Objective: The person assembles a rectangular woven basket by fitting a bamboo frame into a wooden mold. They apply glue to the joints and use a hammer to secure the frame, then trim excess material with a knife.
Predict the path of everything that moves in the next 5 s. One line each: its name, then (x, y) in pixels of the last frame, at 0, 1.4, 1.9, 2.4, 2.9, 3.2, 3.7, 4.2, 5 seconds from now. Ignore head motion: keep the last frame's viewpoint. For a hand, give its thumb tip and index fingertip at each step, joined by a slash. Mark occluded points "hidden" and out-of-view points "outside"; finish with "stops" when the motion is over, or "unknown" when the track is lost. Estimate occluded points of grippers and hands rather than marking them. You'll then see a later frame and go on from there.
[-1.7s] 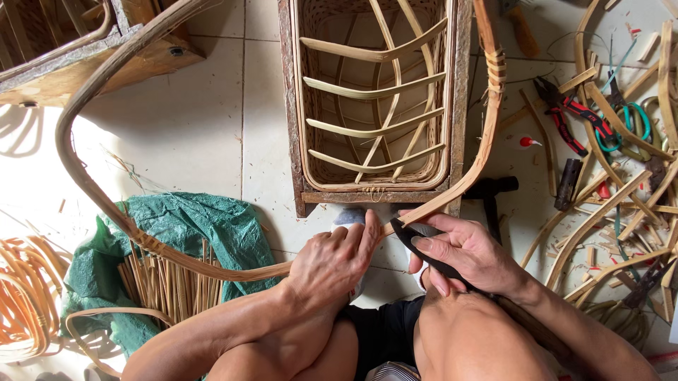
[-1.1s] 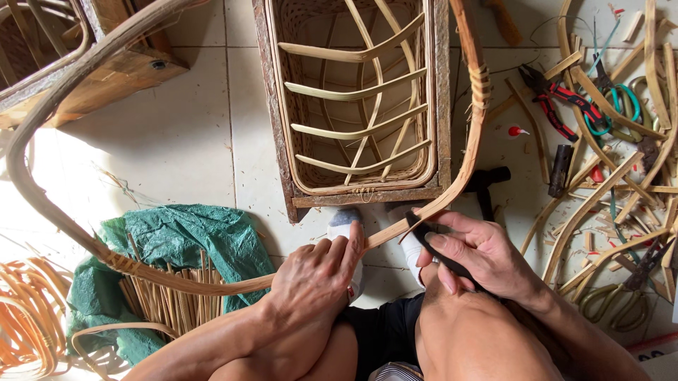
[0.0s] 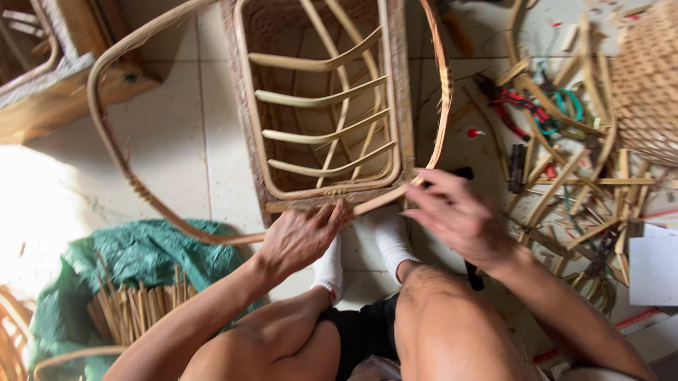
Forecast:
bamboo rim hoop: (270, 111) hidden (666, 290) stops
left hand: (335, 224)/(340, 196) (329, 231)/(331, 222) (346, 250)/(361, 235) (360, 244)/(360, 226) (360, 242)/(360, 223) (358, 233)/(354, 218) (348, 227)/(352, 212) (350, 228)/(355, 212) (358, 226)/(354, 217)
right hand: (419, 218)/(414, 193) (564, 228)/(567, 221) (364, 196)/(362, 190) (367, 199)/(363, 193) (366, 201)/(364, 196) (366, 200)/(364, 194) (384, 199)/(374, 190) (383, 193)/(380, 185) (377, 195)/(376, 188)

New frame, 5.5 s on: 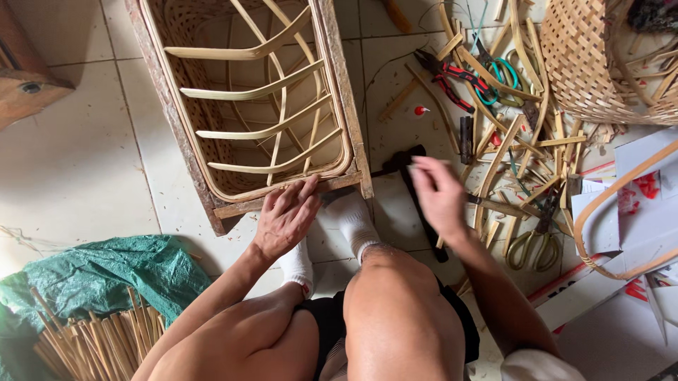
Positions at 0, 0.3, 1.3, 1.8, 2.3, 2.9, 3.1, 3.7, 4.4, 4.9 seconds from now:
black-bladed knife: (496, 205) (476, 194) (351, 205) (342, 214) (335, 220) (350, 217) (410, 201) (364, 228) stops
left hand: (314, 204)/(316, 194) (315, 204)/(314, 190) (314, 212)/(316, 191) (315, 211)/(317, 190) (310, 212)/(317, 188) (311, 211)/(319, 185) (311, 211)/(321, 185) (311, 209)/(319, 185) (305, 206)/(312, 170) (296, 212)/(303, 182)
right hand: (415, 172)/(419, 159) (455, 196)/(464, 177) (352, 209)/(340, 183) (348, 214)/(340, 188) (346, 215)/(341, 188) (369, 207)/(372, 182) (420, 195)/(435, 173) (354, 176)/(348, 164) (330, 167)/(330, 171) (326, 165)/(329, 169)

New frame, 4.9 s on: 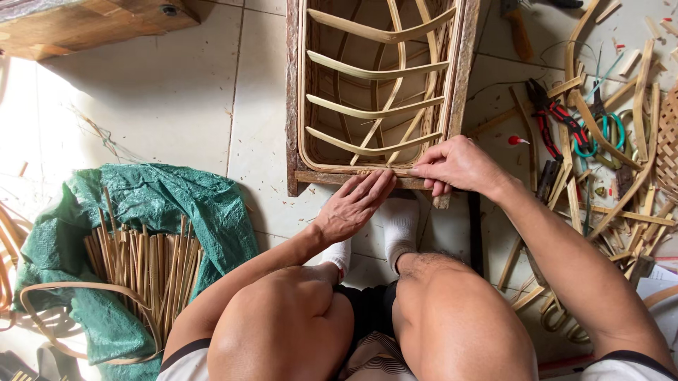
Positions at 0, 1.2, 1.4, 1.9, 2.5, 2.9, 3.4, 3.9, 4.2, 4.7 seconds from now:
small glue bottle with red cap: (514, 141) (518, 141) (510, 151) (434, 182) (409, 180) (396, 181) (395, 187) (403, 181) (422, 178) (531, 135)
left hand: (371, 202)/(392, 176) (382, 206)/(394, 180) (378, 205)/(391, 181) (373, 206)/(388, 183) (385, 215)/(383, 206) (382, 184)/(383, 204) (385, 175)/(387, 201) stops
right hand: (417, 168)/(415, 172) (500, 137)/(514, 131) (496, 163)/(513, 148) (449, 197)/(451, 169) (442, 196)/(440, 170) (438, 198)/(438, 173) (441, 204)/(445, 182) (450, 202)/(455, 178) (461, 200)/(468, 174) (508, 141)/(524, 134)

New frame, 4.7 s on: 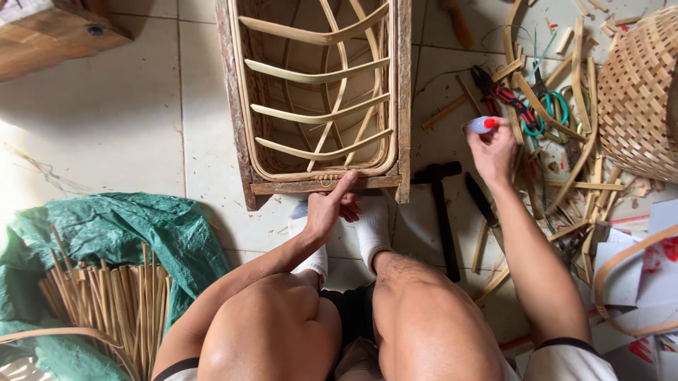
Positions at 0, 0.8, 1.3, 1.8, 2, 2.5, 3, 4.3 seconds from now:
black-bladed knife: (493, 220) (497, 227) (449, 230) (396, 223) (398, 221) (399, 215) (419, 217) (501, 259)
small glue bottle with red cap: (481, 125) (464, 128) stops
left hand: (350, 176)/(357, 201) (311, 205)/(299, 171) (328, 200)/(312, 174) (347, 207)/(367, 178) (348, 208)/(367, 179) (347, 205)/(367, 178) (345, 203)/(365, 176) (331, 202)/(324, 175)
right hand: (468, 129)/(481, 121) (485, 227)/(500, 220) (444, 234)/(464, 205) (393, 226)/(396, 199) (391, 221)/(396, 195) (394, 211)/(400, 186) (409, 209)/(417, 186) (486, 194)/(502, 178)

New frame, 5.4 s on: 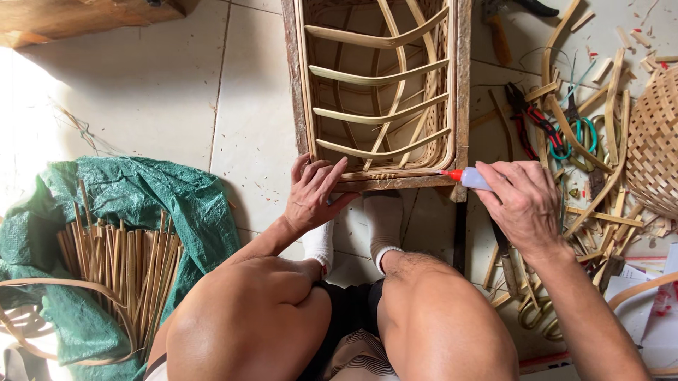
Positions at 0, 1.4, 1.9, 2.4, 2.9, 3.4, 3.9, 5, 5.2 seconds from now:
small glue bottle with red cap: (472, 178) (445, 182) (435, 181) (409, 176) (490, 164) (481, 83) (479, 54) outside outside
left hand: (355, 195)/(344, 158) (336, 172)/(296, 138) (313, 160)/(291, 135) (315, 164)/(290, 136) (332, 156)/(287, 121) (319, 152)/(295, 106) (322, 157)/(296, 113) stops
right hand: (479, 189)/(480, 165) (456, 192)/(453, 169) (446, 192)/(444, 169) (423, 188)/(415, 164) (478, 172)/(483, 157) (488, 83)/(472, 83) (482, 49)/(468, 63) outside outside

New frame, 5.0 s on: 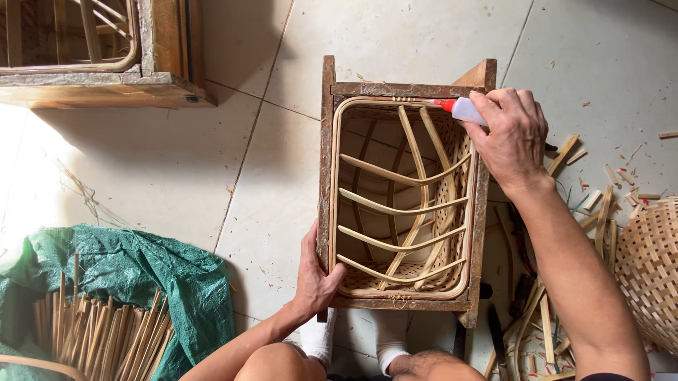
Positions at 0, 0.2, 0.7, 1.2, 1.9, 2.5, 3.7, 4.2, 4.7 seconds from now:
small glue bottle with red cap: (466, 110) (460, 109) (441, 110) (373, 200) (338, 187) (339, 154) (375, 89) (475, 287) (476, 234)
left hand: (336, 263)/(317, 219) (336, 264)/(317, 218) (337, 265)/(315, 220) (337, 272)/(305, 226) (329, 267)/(312, 237) (329, 267)/(312, 237) (325, 266)/(310, 237) (365, 304)/(365, 280) (365, 299)/(364, 273)
right hand: (465, 122)/(475, 100) (462, 118)/(471, 100) (446, 115)/(452, 100) (379, 203)/(371, 183) (347, 181)/(333, 177) (343, 148)/(336, 142) (379, 85)/(377, 74) (479, 289)/(470, 283) (481, 235)/(475, 241)

